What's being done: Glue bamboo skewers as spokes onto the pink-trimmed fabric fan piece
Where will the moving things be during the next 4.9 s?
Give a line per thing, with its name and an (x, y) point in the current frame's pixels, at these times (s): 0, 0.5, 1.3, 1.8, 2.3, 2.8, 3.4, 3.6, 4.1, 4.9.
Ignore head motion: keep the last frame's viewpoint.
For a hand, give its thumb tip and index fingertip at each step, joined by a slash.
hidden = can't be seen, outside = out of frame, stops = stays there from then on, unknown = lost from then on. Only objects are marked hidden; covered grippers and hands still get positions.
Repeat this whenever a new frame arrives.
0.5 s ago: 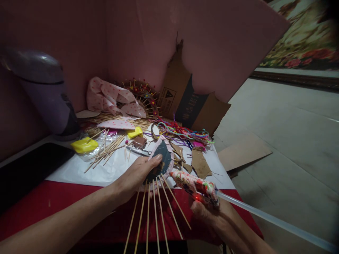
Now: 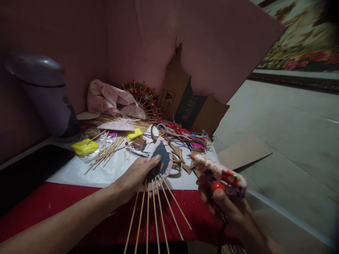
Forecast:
pink-trimmed fan piece with spokes: (159, 159) (156, 156) (156, 156) (156, 156) (158, 156) (157, 156) (157, 155) (157, 155) (155, 153) (154, 153)
floral hot glue gun: (220, 178) (214, 169) (208, 171) stops
bamboo skewer: hidden hidden (179, 157) (178, 156) (186, 163) (182, 179) (182, 180) (182, 180) (181, 182) (179, 178)
left hand: (162, 156)/(166, 174) (160, 152)/(163, 166) (159, 151)/(162, 167) (160, 152)/(163, 169) (159, 151)/(163, 166) (158, 152)/(163, 167) (157, 151)/(163, 166) (158, 152)/(162, 165) (164, 161)/(161, 165) (159, 157)/(157, 161)
right hand: (213, 187)/(200, 182) (213, 172)/(212, 169) (183, 167)/(181, 165) (186, 165)/(182, 159) (192, 173)/(186, 166) (187, 186)/(180, 181) (185, 188)/(178, 183) (186, 188)/(178, 183) (184, 189)/(176, 182) (184, 185)/(177, 177)

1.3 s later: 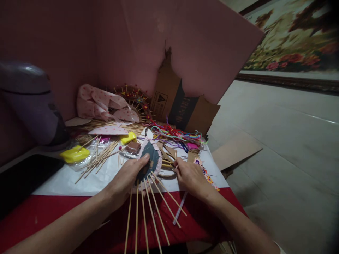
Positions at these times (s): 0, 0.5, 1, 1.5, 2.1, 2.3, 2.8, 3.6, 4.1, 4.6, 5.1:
pink-trimmed fan piece with spokes: (149, 160) (149, 160) (151, 160) (150, 159) (150, 159) (150, 159) (148, 157) (148, 157) (145, 155) (145, 157) (148, 162)
bamboo skewer: (173, 159) (173, 158) (179, 165) (176, 181) (176, 182) (176, 182) (175, 184) (173, 180) (172, 174) (173, 173) (176, 179)
left hand: (152, 155)/(156, 170) (153, 155)/(157, 172) (151, 154)/(157, 170) (151, 156)/(156, 170) (150, 155)/(157, 169) (151, 156)/(156, 169) (157, 164)/(155, 169) (152, 161)/(150, 165) (145, 155)/(149, 157) (144, 152)/(152, 156) (147, 154)/(156, 163)
right hand: (178, 169)/(176, 167) (181, 166)/(177, 161) (186, 175)/(179, 168) (181, 188)/(174, 184) (180, 189)/(172, 185) (180, 190)/(172, 186) (179, 190)/(170, 185) (178, 187)/(171, 179) (190, 172)/(179, 174) (164, 178)/(163, 162) (167, 178)/(160, 173)

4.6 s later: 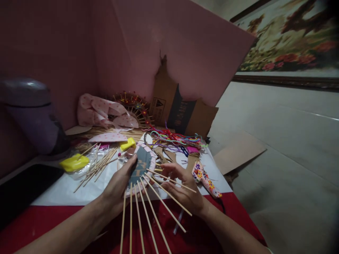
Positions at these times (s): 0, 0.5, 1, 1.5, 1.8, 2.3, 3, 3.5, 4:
pink-trimmed fan piece with spokes: (142, 164) (146, 169) (147, 171) stops
bamboo skewer: (171, 180) (174, 186) (172, 190) (174, 191) (175, 191) (174, 193) (174, 195) stops
left hand: (141, 159)/(149, 162) (145, 161)/(154, 170) (145, 165)/(155, 169) (147, 166)/(156, 173) (147, 166)/(157, 168) (147, 167)/(158, 170) (148, 168)/(156, 175) (147, 168)/(158, 172) (148, 168)/(158, 173)
right hand: (162, 185)/(161, 168) (165, 185)/(157, 180) (165, 187)/(157, 184) (166, 189)/(158, 186) (167, 189)/(160, 186) (166, 190)/(159, 188) stops

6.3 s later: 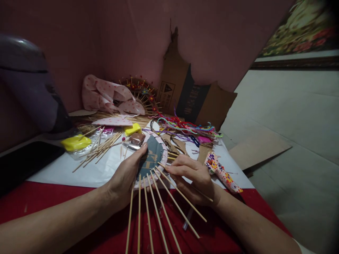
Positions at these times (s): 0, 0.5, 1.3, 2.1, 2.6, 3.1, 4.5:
pink-trimmed fan piece with spokes: (153, 155) (153, 154) (153, 154) (147, 150) (146, 149) (146, 147) (167, 140)
bamboo skewer: (184, 181) (184, 181) (185, 181) (182, 171) (182, 168) (181, 161) (186, 114)
left hand: (150, 148)/(163, 154) (151, 149)/(163, 153) (152, 149)/(163, 154) (147, 144)/(158, 148) (148, 143)/(159, 146) (144, 141)/(152, 142) (166, 159)/(169, 166)
right hand: (174, 178)/(166, 173) (174, 178)/(166, 174) (174, 178)/(165, 174) (177, 158)/(180, 161) (182, 153)/(184, 163) (176, 158)/(173, 163) (189, 143)/(183, 153)

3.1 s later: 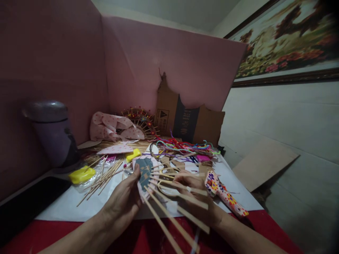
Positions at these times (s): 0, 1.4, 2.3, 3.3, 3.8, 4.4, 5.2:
pink-trimmed fan piece with spokes: (146, 174) (165, 165) (165, 169) (166, 167) (172, 162) (171, 159) (167, 162)
bamboo skewer: (179, 186) (179, 140) (180, 141) (180, 142) (188, 139) (188, 138) (185, 139)
left hand: (144, 168)/(152, 168) (165, 185)/(168, 192) (171, 202)/(163, 211) (166, 196)/(164, 207) (167, 198)/(165, 215) (168, 207)/(164, 203) (171, 201)/(164, 203)
right hand: (174, 183)/(173, 187) (184, 166)/(181, 176) (186, 169)/(182, 179) (183, 170)/(184, 180) (190, 167)/(188, 174) (189, 164)/(186, 170) (187, 164)/(183, 173)

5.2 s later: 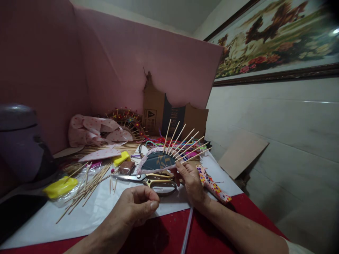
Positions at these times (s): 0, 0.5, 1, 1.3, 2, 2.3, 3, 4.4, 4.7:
pink-trimmed fan piece with spokes: (157, 162) (156, 164) (153, 169) (152, 170) (151, 171) (148, 169) (149, 171) (150, 176) (143, 170)
bamboo skewer: (173, 138) (171, 138) (168, 138) (167, 138) (164, 141) (160, 140) (162, 139) (163, 146) (153, 142)
left hand: (162, 201)/(155, 203) (162, 200)/(153, 206) (162, 194)/(147, 206) (161, 195)/(151, 206) (149, 179)/(153, 179) (143, 177)/(150, 179) (145, 178)/(151, 180) (150, 178)/(152, 171) (144, 173)/(144, 171)
right hand: (176, 162)/(173, 171) (176, 163)/(172, 173) (174, 169)/(170, 178) (173, 170)/(173, 184) (170, 175)/(165, 179) (169, 177)/(165, 177) (174, 166)/(171, 176) (172, 168)/(171, 178) (177, 166)/(174, 177)

